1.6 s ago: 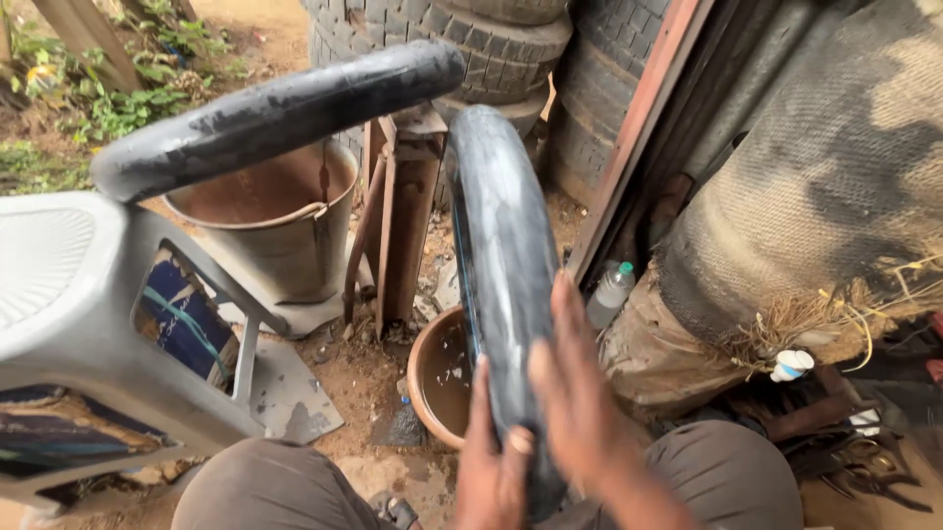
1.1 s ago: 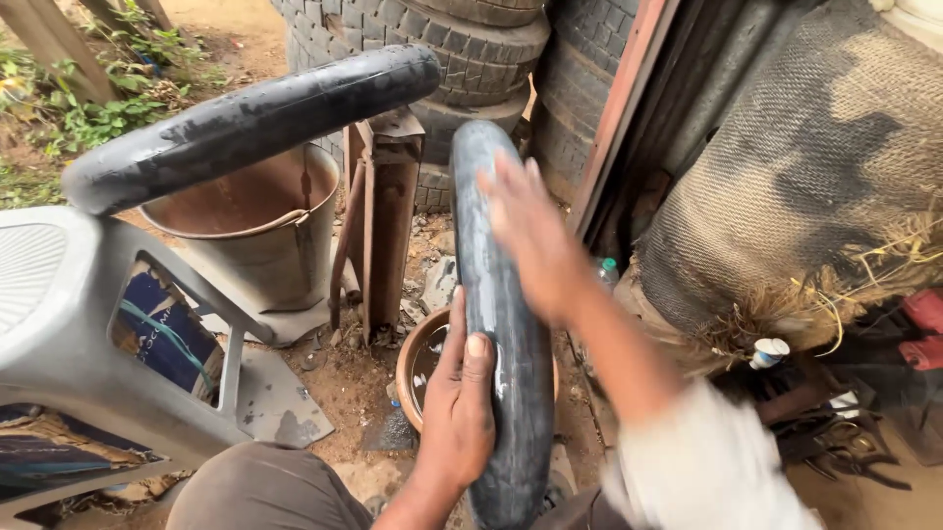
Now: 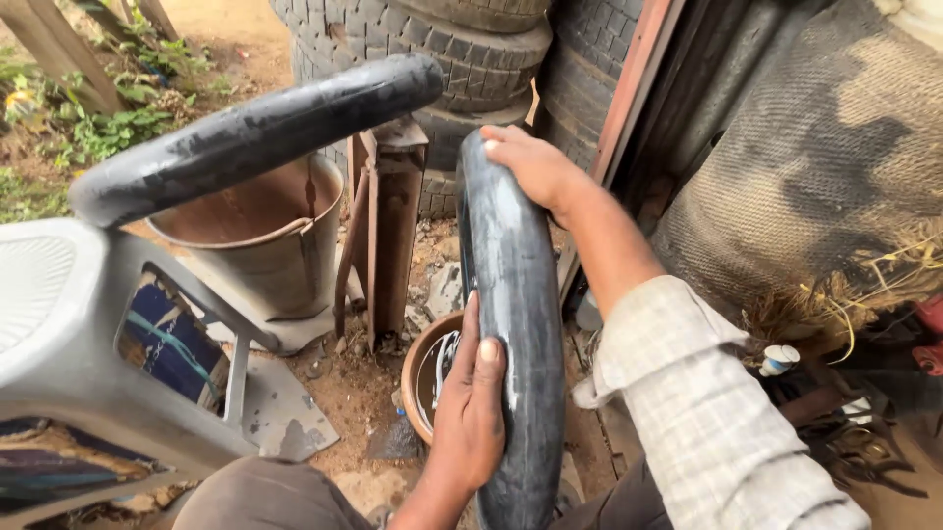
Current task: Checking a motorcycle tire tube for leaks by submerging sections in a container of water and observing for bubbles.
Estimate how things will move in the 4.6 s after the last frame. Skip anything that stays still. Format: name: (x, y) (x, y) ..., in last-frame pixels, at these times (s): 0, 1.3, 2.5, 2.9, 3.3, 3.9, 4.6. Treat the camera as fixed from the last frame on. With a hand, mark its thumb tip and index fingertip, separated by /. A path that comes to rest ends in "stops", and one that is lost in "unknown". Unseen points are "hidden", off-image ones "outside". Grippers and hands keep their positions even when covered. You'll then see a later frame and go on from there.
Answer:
black inflated inner tube: (516, 324) (515, 330) (517, 320) (512, 323) (519, 298) (540, 327) (541, 320)
left hand: (484, 341)/(468, 298) (524, 221)/(507, 175) (490, 379)/(490, 332) (485, 384)/(478, 338) (523, 415)/(497, 367) (541, 198)/(507, 152) (550, 264)/(494, 212)
right hand: (492, 150)/(483, 134) (548, 350)/(540, 297) (524, 307)/(518, 246) (501, 228)/(499, 175) (556, 401)/(588, 328) (575, 409)/(597, 342) (585, 400)/(599, 338)

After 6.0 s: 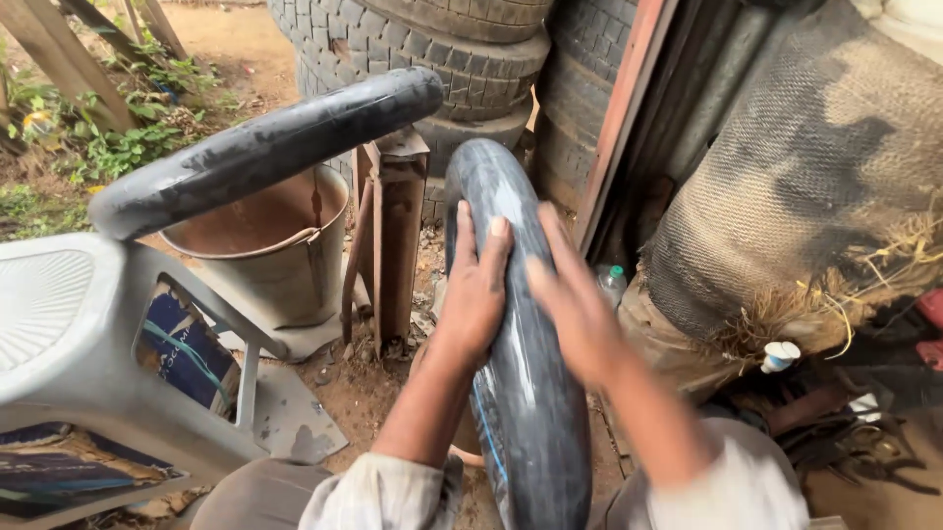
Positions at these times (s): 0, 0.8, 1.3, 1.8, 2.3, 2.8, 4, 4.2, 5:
black inflated inner tube: (523, 336) (503, 327) (528, 319) (522, 332) (493, 305) (518, 331) (508, 308) (512, 312) (504, 307)
left hand: (502, 227)/(466, 211) (471, 239)/(442, 212) (564, 446)/(509, 363) (512, 244)/(481, 196) (467, 402)/(452, 347) (489, 426)/(476, 374) (504, 319)/(456, 256) (499, 210)/(444, 182) (461, 226)/(439, 202)
right hand: (534, 267)/(543, 215) (538, 479)/(575, 404) (549, 251)/(556, 216) (547, 271)/(556, 229) (502, 497)/(512, 448) (488, 173)/(478, 151) (530, 382)/(561, 309) (530, 380)/(563, 310) (497, 474)/(495, 419)

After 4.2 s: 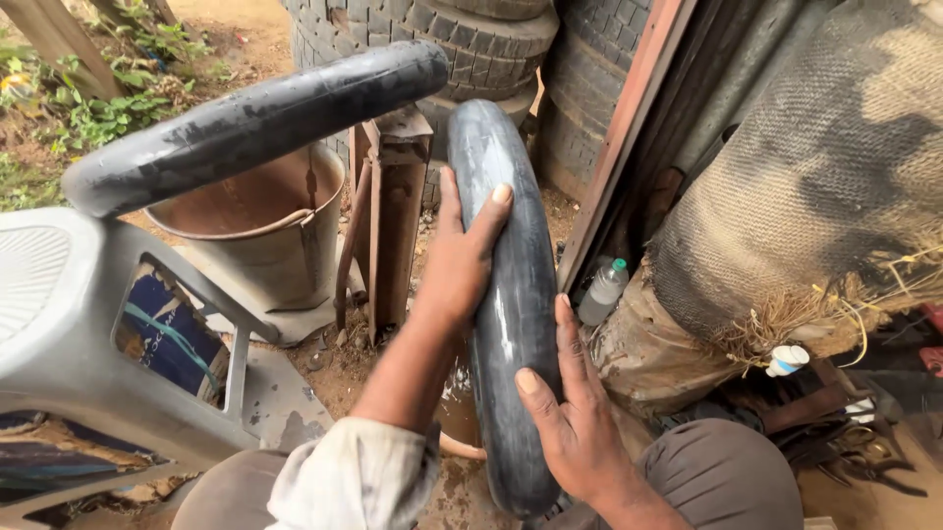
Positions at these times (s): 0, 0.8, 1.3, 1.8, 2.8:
black inflated inner tube: (513, 306) (505, 300) (527, 326) (515, 316) (519, 300)
left hand: (501, 200)/(445, 171) (462, 215)/(440, 191) (483, 238)/(455, 207) (563, 482)/(517, 402) (473, 362)/(518, 369)
right hand: (530, 376)/(565, 304) (494, 471)/(493, 415) (510, 222)/(498, 179) (507, 216)/(503, 171) (528, 344)/(567, 263)

